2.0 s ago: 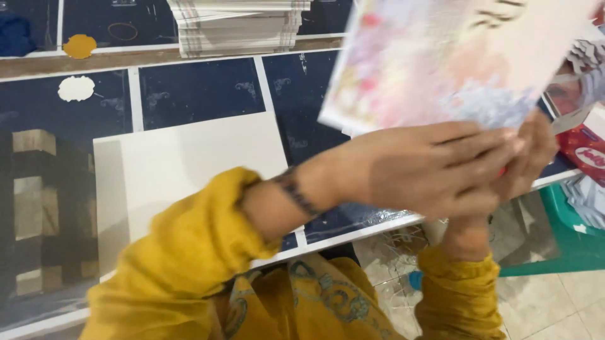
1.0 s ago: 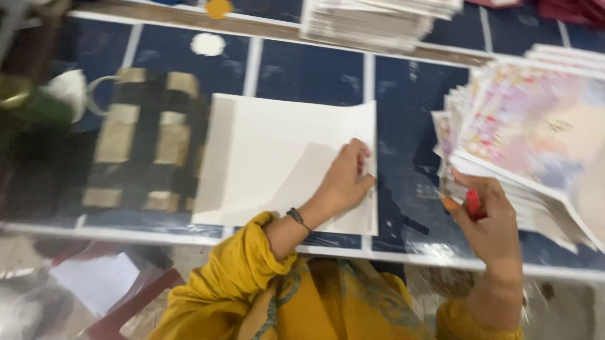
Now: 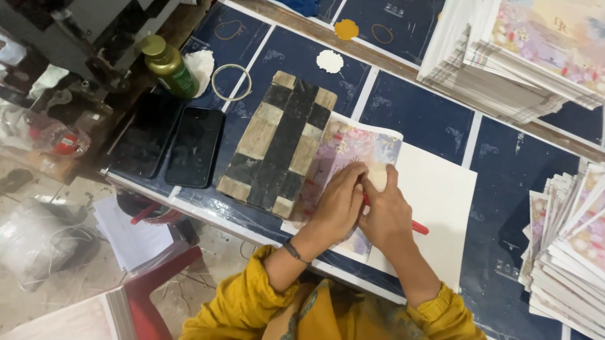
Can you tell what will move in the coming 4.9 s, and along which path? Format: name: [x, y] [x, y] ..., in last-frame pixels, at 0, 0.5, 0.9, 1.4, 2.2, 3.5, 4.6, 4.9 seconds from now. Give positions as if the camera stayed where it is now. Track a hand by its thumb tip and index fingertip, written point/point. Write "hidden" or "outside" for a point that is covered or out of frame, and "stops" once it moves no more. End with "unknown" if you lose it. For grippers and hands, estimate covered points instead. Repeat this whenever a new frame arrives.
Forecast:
red folding tool: [414, 226] [414, 228] [429, 234] [424, 261] [386, 200] outside outside [562, 298]
floral printed card sheet: [350, 184] [345, 182] [346, 181] [357, 176] [355, 185] outside [603, 230] [603, 230]
floral printed card sheet: [440, 208] [440, 208] [440, 208] [440, 208] [440, 208] [440, 208] [440, 208] [418, 213]
left hand: [358, 189]/[365, 170] [376, 191]/[366, 169] [377, 196]/[368, 168] [366, 202]/[381, 170] [364, 203]/[373, 170] outside [467, 245]/[465, 233] [449, 229]/[466, 209]
right hand: [355, 204]/[362, 177] [358, 192]/[365, 171] [369, 207]/[377, 175] [385, 230]/[391, 241] [390, 203]/[393, 205] outside outside [527, 285]/[532, 294]

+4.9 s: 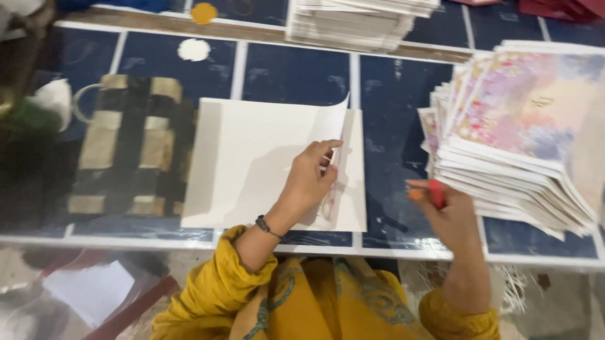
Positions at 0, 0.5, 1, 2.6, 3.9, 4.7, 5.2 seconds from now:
red folding tool: [436, 194] [270, 164] [285, 170] [274, 121] outside [554, 193] [411, 166]
floral printed card sheet: [269, 162] [236, 157] [228, 157] [240, 162] [539, 98] [506, 114] [506, 114]
floral printed card sheet: [354, 179] [354, 179] [354, 179] [354, 179] [354, 179] [354, 179] [261, 162]
left hand: [329, 169]/[338, 145] [217, 162]/[216, 143] [242, 166]/[244, 144] [256, 171]/[255, 141] [571, 226]/outside [364, 173]/[357, 162] [328, 164]/[332, 141]
right hand: [408, 193]/[415, 200] [250, 168]/[256, 135] [253, 173]/[255, 151] [287, 129]/[273, 116] outside [521, 192]/[547, 161] [385, 170]/[389, 149]

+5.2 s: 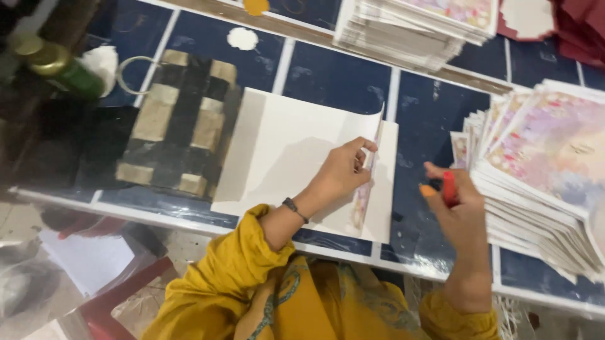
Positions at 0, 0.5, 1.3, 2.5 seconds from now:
red folding tool: [449, 188] [298, 162] [291, 162] [329, 229]
floral printed card sheet: [298, 161] [261, 148] [256, 153] [269, 154]
left hand: [366, 173]/[373, 152] [245, 130]/[242, 123] [268, 155]/[279, 139] [294, 180]/[297, 146]
right hand: [422, 188]/[429, 168] [283, 167]/[293, 139] [282, 168]/[288, 143] [311, 226]/[315, 213]

